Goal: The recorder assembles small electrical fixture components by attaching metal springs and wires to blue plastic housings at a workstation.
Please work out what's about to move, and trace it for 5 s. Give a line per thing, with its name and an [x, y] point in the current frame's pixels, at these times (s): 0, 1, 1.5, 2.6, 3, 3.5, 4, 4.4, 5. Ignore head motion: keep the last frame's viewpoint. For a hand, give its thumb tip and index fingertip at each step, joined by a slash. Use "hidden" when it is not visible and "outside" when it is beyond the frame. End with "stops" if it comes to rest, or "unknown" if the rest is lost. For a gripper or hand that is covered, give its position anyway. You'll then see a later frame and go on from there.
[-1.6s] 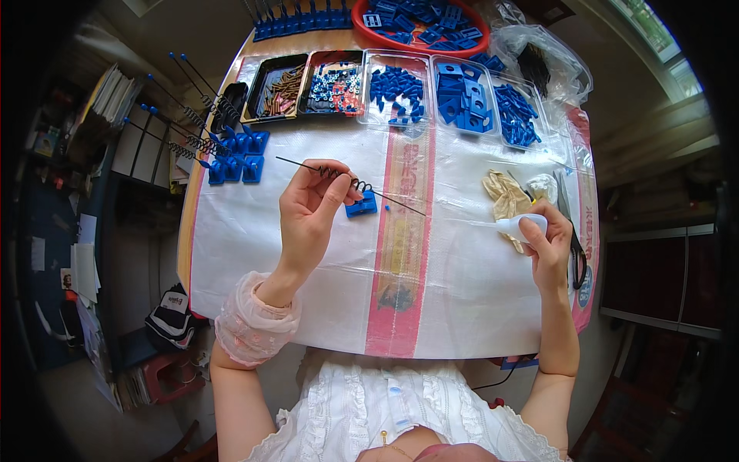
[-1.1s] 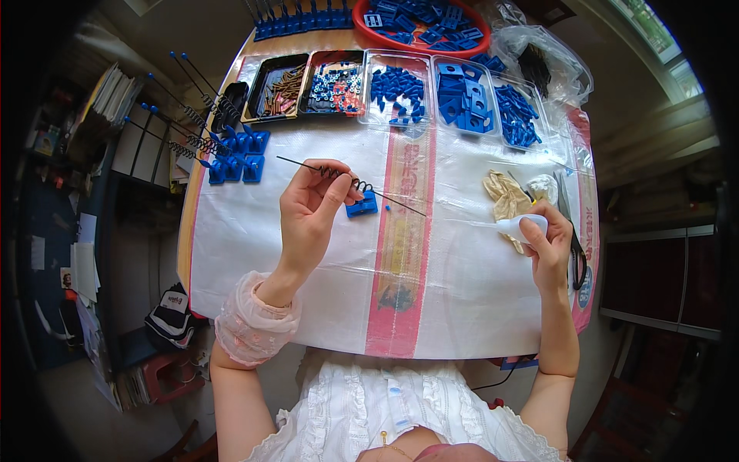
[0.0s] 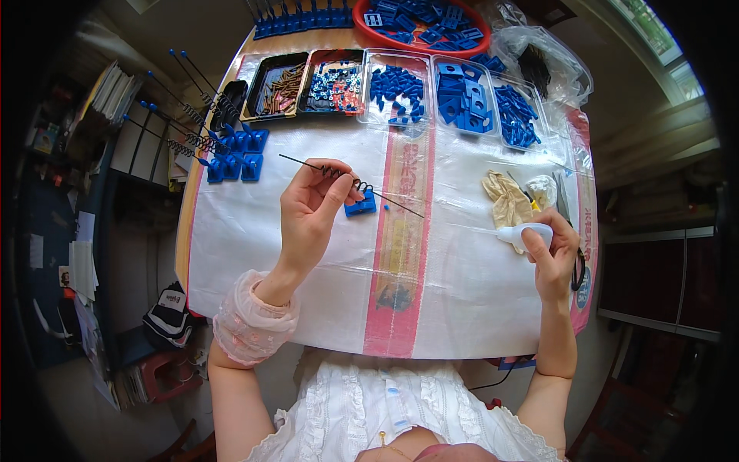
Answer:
thin black rod with coil spring: [350, 181] [349, 181] [350, 183] [346, 179] [348, 180] [348, 181] [334, 163] [340, 168] [358, 184]
small white glue bottle: [527, 234] [522, 228] [533, 205] [529, 217] [529, 228] [529, 227] [533, 196] [519, 211] [489, 224]
left hand: [344, 177]/[349, 172] [347, 178]/[351, 172] [345, 177]/[348, 171] [342, 175]/[344, 168] [344, 175]/[345, 167] [346, 177]/[347, 170] [324, 155]/[314, 142] [325, 155]/[315, 148] [319, 160]/[299, 147]
right hand: [524, 232]/[529, 233] [527, 219]/[528, 227] [540, 191]/[527, 201] [533, 208]/[539, 218] [531, 220]/[539, 227] [534, 216]/[538, 223] [545, 193]/[527, 190] [520, 219]/[513, 197] [483, 239]/[489, 220]

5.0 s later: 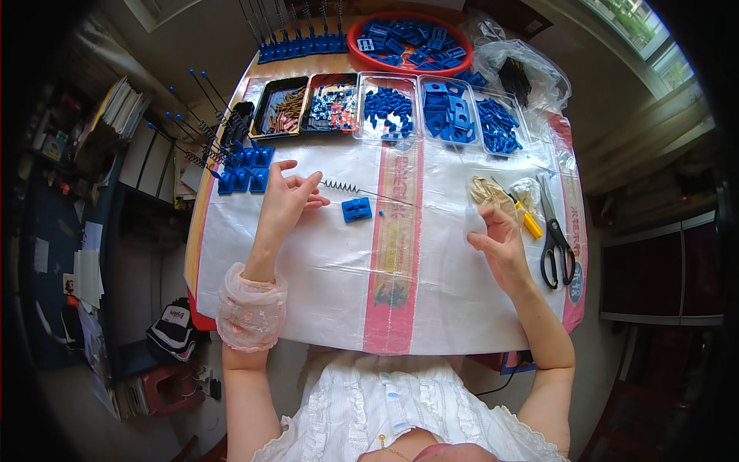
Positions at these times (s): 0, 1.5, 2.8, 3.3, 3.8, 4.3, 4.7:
small white glue bottle: [475, 223] [401, 274] [390, 282] stops
crumpled beige tissue: [490, 194] [483, 196] [468, 242] [465, 245] [464, 247] [458, 248] [457, 247]
left hand: [320, 173]/[302, 162] [418, 243]/[433, 244] [417, 243]/[426, 266] [419, 248]/[426, 270] [422, 254]/[426, 276] [420, 249]/[422, 271] [421, 249]/[421, 272]
right hand: [469, 237]/[475, 219] [486, 203]/[486, 196] [469, 227]/[468, 211] [467, 232]/[464, 215] [471, 232]/[468, 222] stops

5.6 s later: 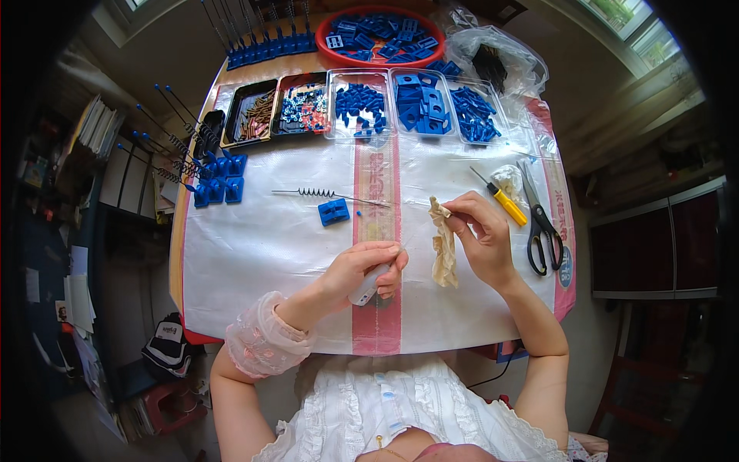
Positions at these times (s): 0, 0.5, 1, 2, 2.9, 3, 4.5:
crumpled beige tissue: [443, 243] [447, 245] [441, 246] [439, 259] [446, 244] [443, 244] [467, 232]
right hand: [450, 220]/[445, 207] [450, 223]/[446, 209] [445, 225]/[440, 212] [450, 233]/[447, 225] [455, 211]/[446, 209] [454, 212]/[445, 210] [475, 209]/[475, 197]

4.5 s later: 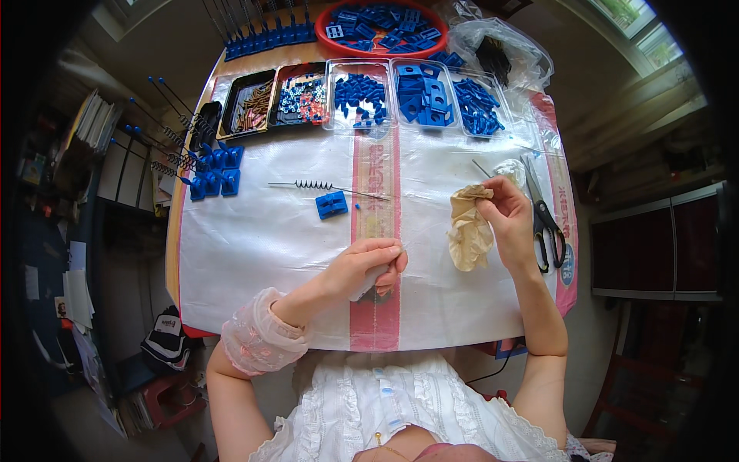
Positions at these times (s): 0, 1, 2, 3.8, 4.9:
small white glue bottle: [367, 284] [367, 286] [354, 274] hidden [363, 284]
crumpled beige tissue: [469, 228] [457, 253] [471, 192] [475, 178] [475, 178]
left hand: [399, 247]/[400, 269] [402, 252]/[400, 275] [381, 228]/[378, 249] unknown
right hand: [477, 204]/[477, 192] [458, 234]/[461, 221] [481, 196]/[478, 183] [458, 223]/[456, 218] [456, 227]/[454, 222]

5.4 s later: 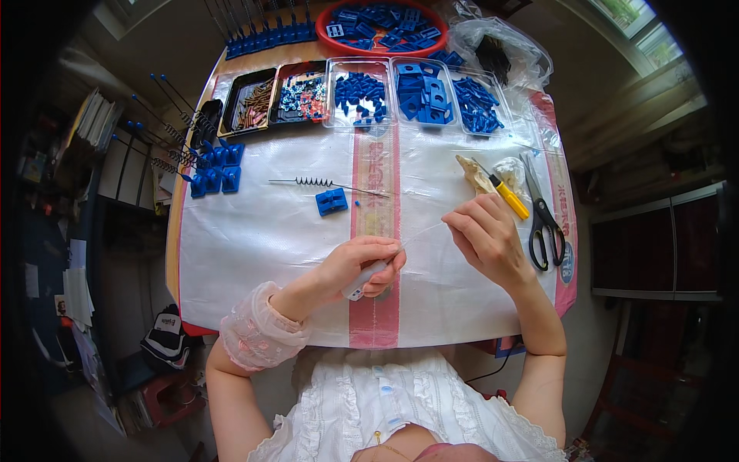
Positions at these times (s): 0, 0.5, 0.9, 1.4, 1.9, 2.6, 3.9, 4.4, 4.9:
thin black rod with coil spring: [329, 182] [329, 182] [329, 182] [329, 182] [329, 182] [329, 182] [329, 182] [329, 182] [331, 155]
small white glue bottle: [363, 281] [363, 281] [363, 277] [370, 280] [373, 282] [373, 283] [433, 232] [471, 201] [472, 188]
left hand: [396, 243]/[392, 268] [397, 244]/[392, 268] [396, 238]/[392, 262] [400, 243]/[397, 267] [399, 243]/[395, 267] [401, 246]/[397, 269] [405, 206]/[423, 199] [296, 189]/[296, 171] [301, 151]/[305, 137]
right hand: [455, 226]/[453, 220] [467, 216]/[468, 211] [478, 202]/[480, 200] [453, 218]/[457, 213] [454, 220]/[459, 217] [457, 224]/[460, 220] [430, 244]/[425, 233] [465, 211]/[470, 203] [474, 192]/[471, 189]

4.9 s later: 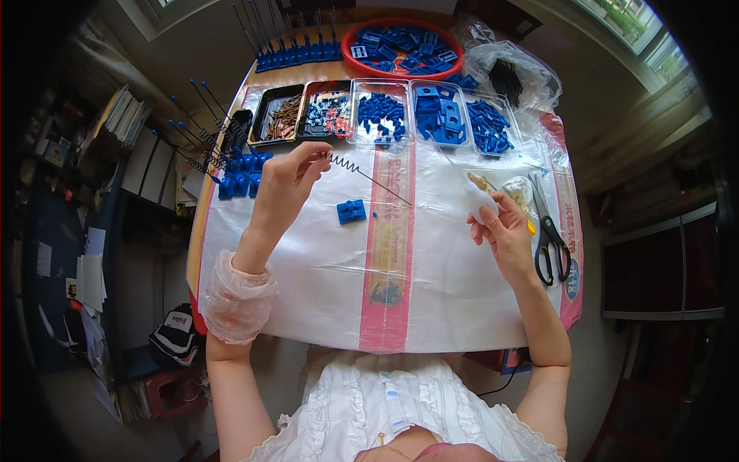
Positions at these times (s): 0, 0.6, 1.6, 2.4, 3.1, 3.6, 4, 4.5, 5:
thin black rod with coil spring: [353, 167] [355, 179] [345, 179] [342, 174] [345, 175] [348, 179] stops
small white glue bottle: [480, 203] [500, 189] [501, 195] [505, 198] [503, 203] [504, 205] [505, 205] [506, 206] [507, 212]
left hand: [326, 162]/[330, 151] [352, 178]/[306, 127] [325, 172]/[328, 162] [319, 168]/[327, 160] [324, 168]/[334, 162] [329, 171]/[339, 165] unknown
right hand: [482, 207]/[480, 204] [502, 197]/[501, 177] [511, 195]/[500, 179] [515, 190]/[509, 192] [510, 196]/[506, 195] [509, 198]/[509, 199] [509, 200]/[509, 201] [512, 199]/[511, 200] [510, 208]/[513, 209]

